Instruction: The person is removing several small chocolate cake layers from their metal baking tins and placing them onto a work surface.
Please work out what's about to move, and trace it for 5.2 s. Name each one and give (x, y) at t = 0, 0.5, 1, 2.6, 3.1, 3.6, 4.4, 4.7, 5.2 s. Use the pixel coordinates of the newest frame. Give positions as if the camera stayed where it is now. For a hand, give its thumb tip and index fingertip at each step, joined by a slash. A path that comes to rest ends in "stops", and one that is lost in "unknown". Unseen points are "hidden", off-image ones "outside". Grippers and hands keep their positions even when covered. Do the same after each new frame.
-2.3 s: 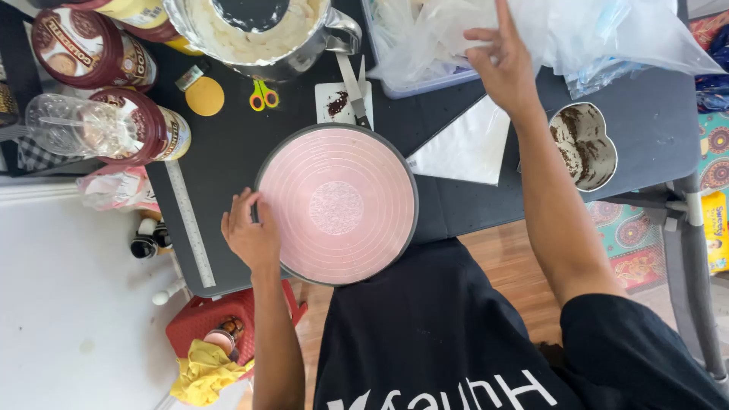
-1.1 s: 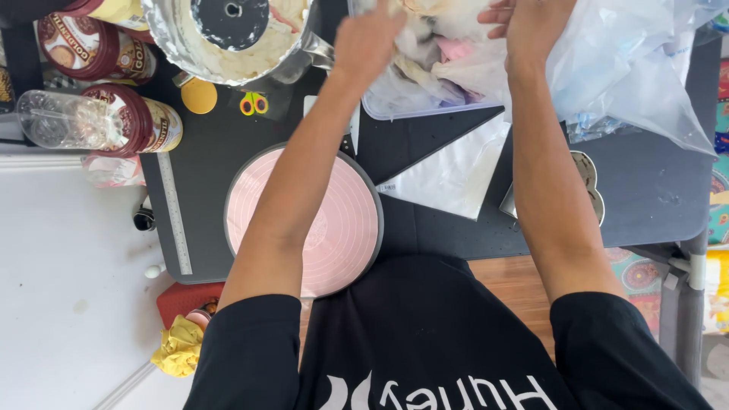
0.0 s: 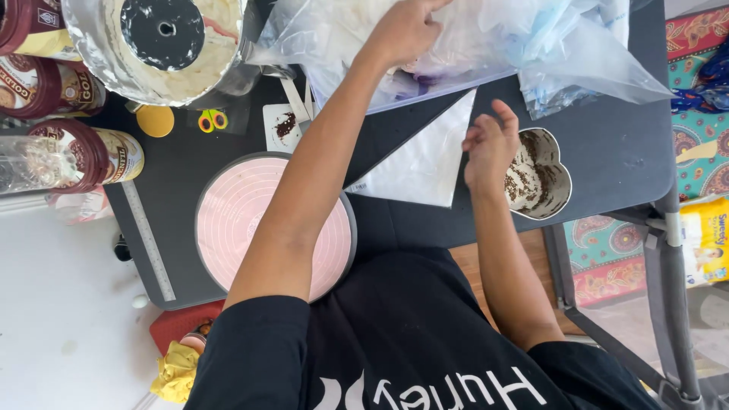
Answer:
piping bag filled with white cream: hidden hidden hidden hidden hidden hidden outside outside (369, 44)
bunch of clear plastic bags: (547, 40) (377, 28) (309, 57) hidden (504, 51) stops
left hand: (433, 29)/outside (430, 110)/(439, 107) (423, 86)/(426, 42) (354, 69)/(322, 20) (358, 84)/(323, 50) (385, 75)/(383, 35) outside outside (344, 37)/(392, 24)
right hand: (483, 111)/(490, 100) (461, 34)/(480, 3) (352, 58)/outside unknown

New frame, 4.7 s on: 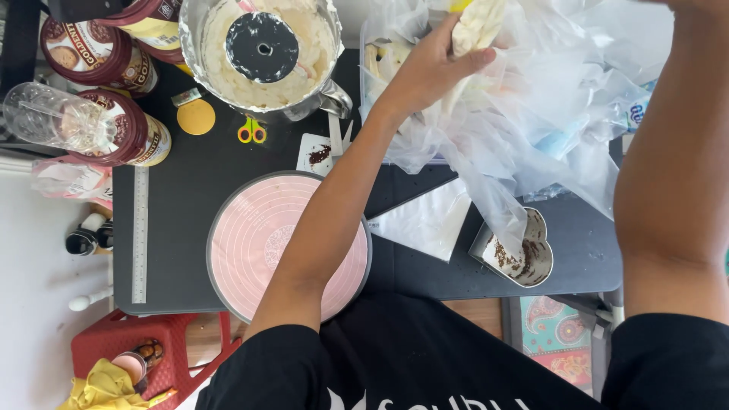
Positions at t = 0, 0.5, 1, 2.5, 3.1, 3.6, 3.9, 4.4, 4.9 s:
piping bag filled with white cream: (478, 25) (461, 95) (452, 166) (404, 179) (425, 163) (429, 152) (424, 166) (410, 154) (421, 170)
left hand: (492, 56)/(485, 16) (455, 82)/(482, 86) (456, 161)/(463, 168) (445, 180)/(438, 174) (427, 157)/(429, 165) (439, 145)/(425, 142) (417, 125)/(414, 123) (403, 104)/(400, 99) (408, 110)/(403, 103)

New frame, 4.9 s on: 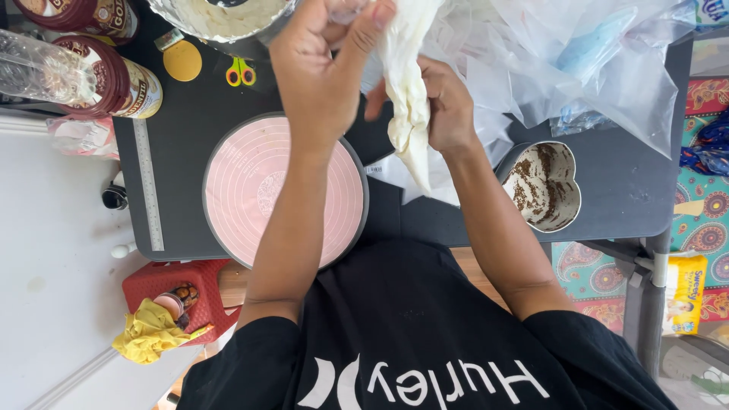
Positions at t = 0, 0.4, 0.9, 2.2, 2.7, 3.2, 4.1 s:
piping bag filled with white cream: (407, 97) (395, 66) (400, 41) (415, 98) (392, 133) (402, 126) (407, 124)
left hand: (378, 15)/(373, 6) (382, 13)/(382, 14) (404, 66)/(405, 48) (417, 65)/(416, 87) (402, 77)/(411, 108) (425, 86)/(425, 96) (425, 127)/(413, 132)
right hand: (421, 89)/(381, 84) (408, 58)/(398, 48) (419, 35)/(404, 26) outside/(468, 15) unknown

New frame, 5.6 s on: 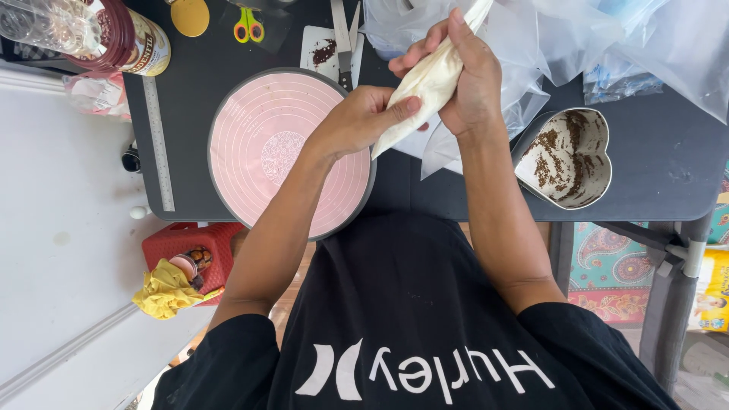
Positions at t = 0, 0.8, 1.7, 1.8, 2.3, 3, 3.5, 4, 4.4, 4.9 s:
piping bag filled with white cream: (427, 87) (428, 105) (447, 134) (439, 139) (454, 145) stops
heart-shaped metal baking tin: (565, 158) (565, 158) (565, 158) (565, 158) (565, 158) (579, 203) (596, 279) (563, 256) hidden hidden
left hand: (420, 102)/(419, 122) (434, 58)/(407, 87) (361, 95)/(361, 82) (354, 103)/(359, 91) (371, 146)/(377, 132) (383, 204)/(391, 196) (435, 259)/(435, 245) (473, 187)/(475, 181) (476, 168)/(480, 158) (428, 84)/(422, 92)
right hand: (464, 13)/(435, 46) (438, 44)/(417, 68) (439, 151)/(456, 124) (429, 154)/(449, 128) (505, 159)/(501, 164) (572, 209)/(566, 196) (496, 269)/(503, 269) (494, 256)/(501, 257) (526, 185)/(520, 188) (472, 210)/(474, 207)

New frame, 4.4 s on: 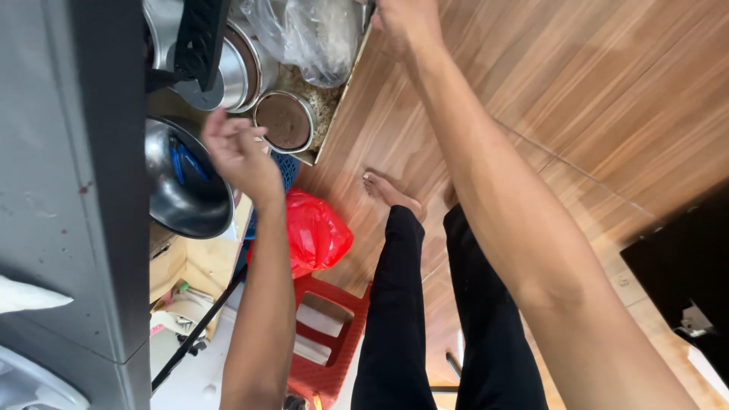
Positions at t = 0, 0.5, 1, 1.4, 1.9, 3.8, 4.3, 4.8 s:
piping bag filled with white cream: (25, 296) (25, 296) (25, 296) (25, 296) (25, 296) (135, 258) (100, 337) outside
stacked round metal tins with chocolate cake: hidden hidden hidden (58, 120) (313, 224) outside stops
left hand: (247, 124)/(226, 108) (123, 107)/(150, 108) (102, 107)/(116, 101) (65, 145)/(88, 125) (300, 269)/(311, 277) unknown
right hand: outside (392, 106)/(392, 94) (400, 129)/(398, 122) (412, 129)/(408, 123) (341, 322)/(338, 282) (128, 329)/(17, 320) outside outside

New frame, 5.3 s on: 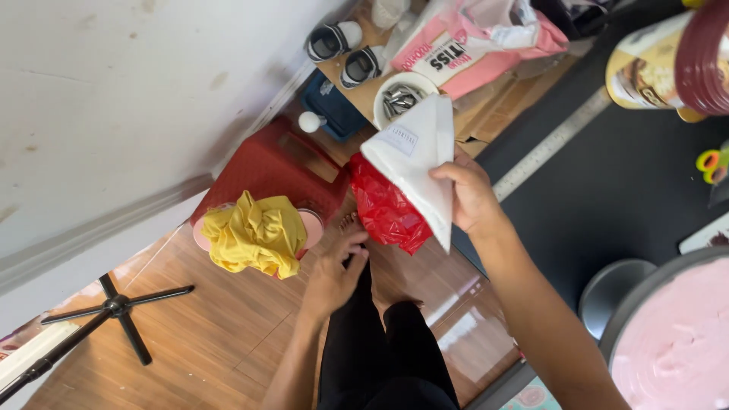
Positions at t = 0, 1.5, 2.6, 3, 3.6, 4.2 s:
pink cake turntable: (683, 347) (683, 347) (716, 387) outside stops
left hand: (366, 252)/(364, 233) (391, 327)/(392, 311) (548, 307)/(550, 277) (484, 365)/(475, 355) (499, 322)/(505, 318) (516, 293)/(546, 271)
right hand: (434, 172)/(425, 139) (442, 319)/(434, 307) outside (390, 407)/(396, 403) (416, 360)/(417, 355) (396, 351)/(396, 346)

